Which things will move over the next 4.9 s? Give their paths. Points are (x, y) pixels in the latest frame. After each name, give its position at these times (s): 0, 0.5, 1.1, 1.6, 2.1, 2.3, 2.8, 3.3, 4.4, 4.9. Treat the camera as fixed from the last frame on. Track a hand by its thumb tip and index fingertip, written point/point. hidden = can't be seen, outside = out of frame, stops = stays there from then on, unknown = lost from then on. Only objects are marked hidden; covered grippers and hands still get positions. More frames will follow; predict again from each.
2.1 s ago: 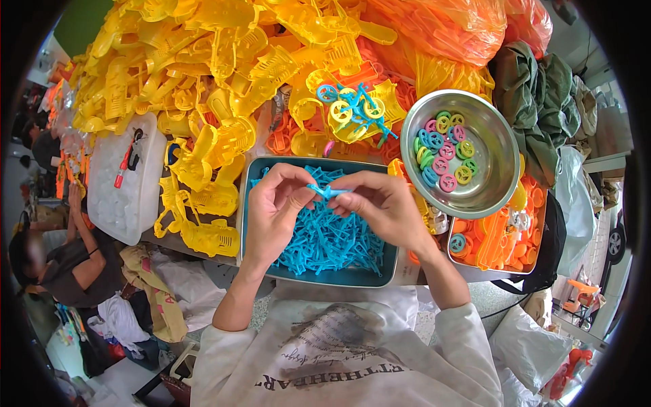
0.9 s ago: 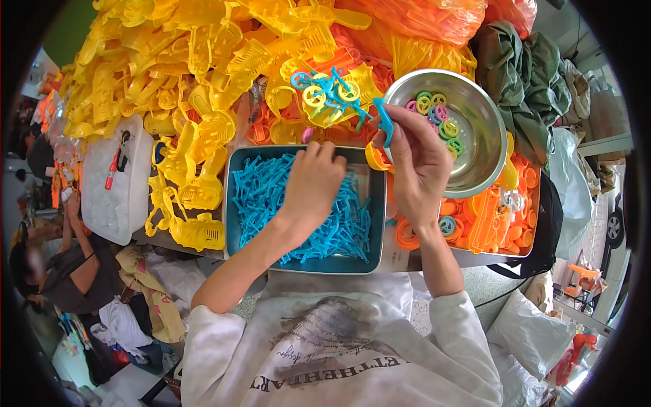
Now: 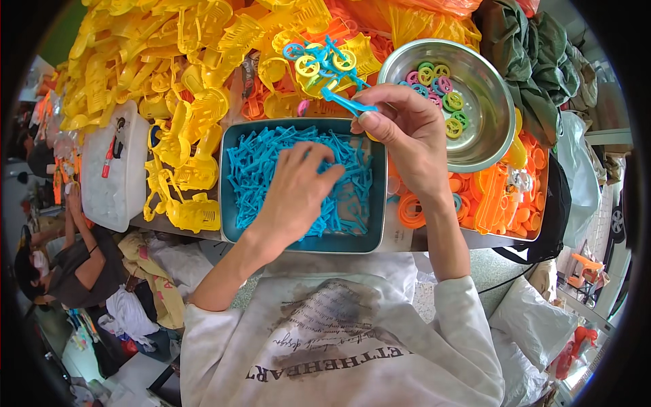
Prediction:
blue plastic toy bicycle frame: (349, 103) (332, 131) (334, 139) (325, 148) (308, 158) (301, 160) (308, 151) (312, 153) stops
left hand: (319, 191)/(341, 175) (309, 210)/(320, 190) (292, 187)/(300, 163) (278, 191)/(286, 177) (287, 204)/(290, 194) (284, 205)/(285, 195) (280, 150)/(277, 142) (302, 144)/(302, 138) (305, 144)/(305, 141) (304, 145)/(301, 151)
right hand: (360, 120)/(357, 97) (341, 149)/(345, 125) (341, 153)/(345, 134) (334, 161)/(337, 142) (322, 168)/(325, 151) (319, 169)/(320, 153) (331, 159)/(326, 153) (328, 166)/(323, 156) (335, 168)/(321, 158) (337, 170)/(320, 161)

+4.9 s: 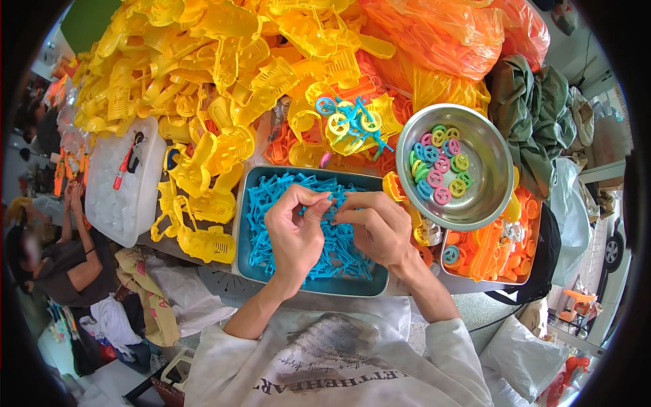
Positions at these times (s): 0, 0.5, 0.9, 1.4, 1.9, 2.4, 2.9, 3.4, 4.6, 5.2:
blue plastic toy bicycle frame: (335, 207) (337, 197) (341, 205) (354, 188) (343, 201) (339, 199) (337, 200) (336, 201) (357, 192) (330, 208)
left hand: (327, 196)/(323, 201) (326, 201)/(330, 193) (320, 211)/(334, 193) (286, 209)/(287, 197) (300, 246)/(307, 235) (311, 262)/(320, 255) (335, 267)/(341, 259) (334, 271)/(349, 259) (338, 259)/(343, 252) (315, 220)/(312, 212)
right hand: (353, 220)/(342, 213) (351, 207)/(346, 203) (355, 213)/(352, 210) (352, 200)/(347, 183) (338, 211)/(335, 197) (337, 209)/(333, 195) (335, 209)/(332, 196) (335, 211)/(332, 198) (353, 201)/(349, 186) (337, 215)/(333, 204)

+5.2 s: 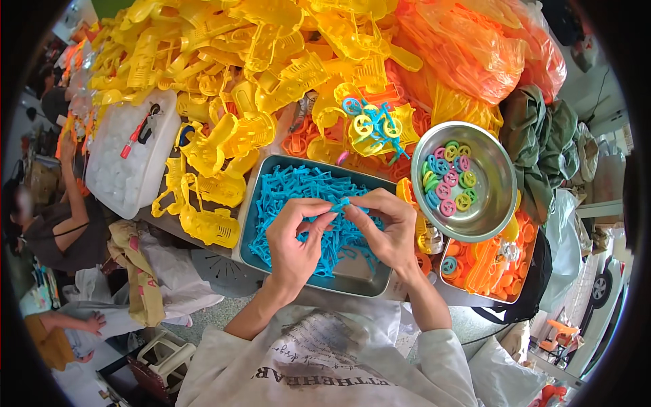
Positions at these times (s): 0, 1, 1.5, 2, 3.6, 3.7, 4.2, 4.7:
blue plastic toy bicycle frame: (343, 206) (335, 215) (379, 197) (375, 191) (334, 218) (334, 218) (339, 219) (341, 221)
left hand: (327, 215)/(325, 207) (321, 216)/(324, 210) (323, 226)/(324, 215) (330, 264)/(339, 255) (330, 205)/(334, 191) (327, 205)/(330, 190) (324, 210)/(330, 205) (329, 214)/(336, 206)
right hand: (349, 213)/(347, 202) (341, 224)/(342, 215) (368, 204)/(364, 193) (366, 200)/(364, 187) (341, 232)/(340, 220) (340, 231)/(341, 220) (340, 235)/(338, 222) (338, 237)/(334, 224)

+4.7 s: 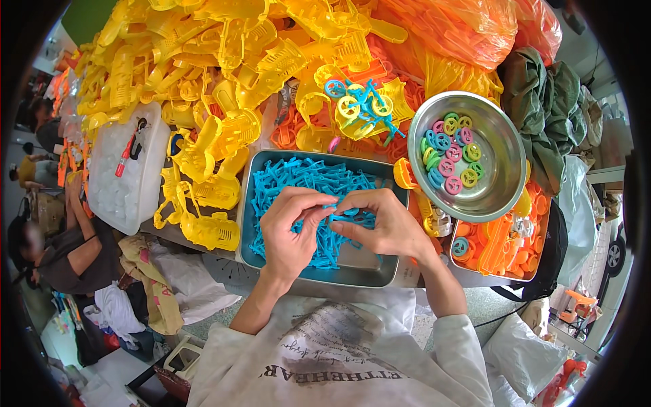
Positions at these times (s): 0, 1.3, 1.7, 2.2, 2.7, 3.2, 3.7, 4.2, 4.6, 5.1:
blue plastic toy bicycle frame: (338, 212) (329, 201) (339, 197) (328, 217) (328, 226) (340, 203) (372, 197) (383, 170) (372, 182) (548, 167)
left hand: (324, 206)/(330, 197) (330, 218)/(323, 174) (347, 222)/(341, 179) (326, 220)/(349, 183) (331, 231)/(351, 195) (330, 205)/(327, 189) (331, 212)/(326, 201) (343, 184)/(347, 162) (350, 180)/(349, 168) (435, 147)/(449, 137)
right hand: (336, 229)/(332, 215) (335, 214)/(337, 184) (341, 205)/(338, 198) (344, 218)/(335, 219) (346, 224)/(340, 227) (376, 191)/(352, 189) (380, 195)/(367, 187) (381, 179)/(379, 149) (377, 194)/(375, 170) (541, 163)/(532, 147)

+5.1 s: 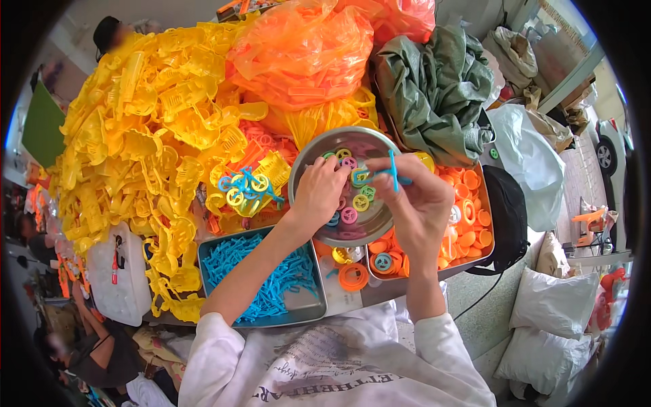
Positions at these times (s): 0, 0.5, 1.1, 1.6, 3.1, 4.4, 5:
blue plastic toy bicycle frame: (393, 174) (371, 143) (296, 169) (294, 166) (265, 192) (278, 209) (273, 207)
pink toy wheel: hidden hidden (252, 186) (254, 177) (235, 195) (260, 198) (252, 201)
left hand: (335, 186)/(344, 172) (333, 180)/(337, 172) (248, 185)/(255, 178) (256, 177)/(258, 171) (235, 201)/(234, 191) (255, 213)/(249, 199) (252, 215)/(248, 201)
right hand: (376, 179)/(369, 166) (368, 137)/(360, 129) (280, 173)/(290, 167) (285, 165)/(293, 163) (262, 178)/(254, 186) (270, 197)/(273, 197) (265, 194)/(262, 193)

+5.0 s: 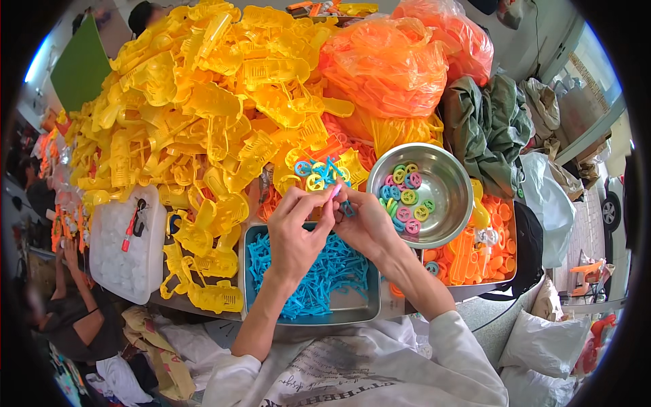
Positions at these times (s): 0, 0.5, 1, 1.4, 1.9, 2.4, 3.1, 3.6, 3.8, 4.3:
blue plastic toy bicycle frame: (346, 201) (322, 191) (360, 198) (454, 169) (437, 157) (359, 185) (351, 189) stops
pink toy wheel: (336, 190) (301, 205) (340, 189) (455, 155) (414, 180) (372, 204) (362, 209) (353, 213) stops
pink toy wheel: (413, 180) (413, 180) (411, 175) (409, 171) (406, 167) (326, 188) (319, 189) (319, 186) (320, 188) (330, 187)
left hand: (331, 204)/(335, 189) (307, 206)/(302, 191) (336, 177)/(337, 175) (425, 163)/(421, 158) (408, 174)/(403, 168) (318, 187)/(325, 179) (313, 186)/(321, 182) (313, 186)/(317, 183) (311, 189)/(315, 184) (321, 196)/(323, 180)
right hand: (340, 188)/(337, 186) (323, 193)/(309, 195) (371, 212)/(361, 178) (466, 164)/(460, 157) (444, 161)/(440, 150) (368, 188)/(369, 185) (358, 193)/(362, 193) (349, 193)/(354, 198) (347, 190)/(349, 196) (350, 185)/(352, 192)

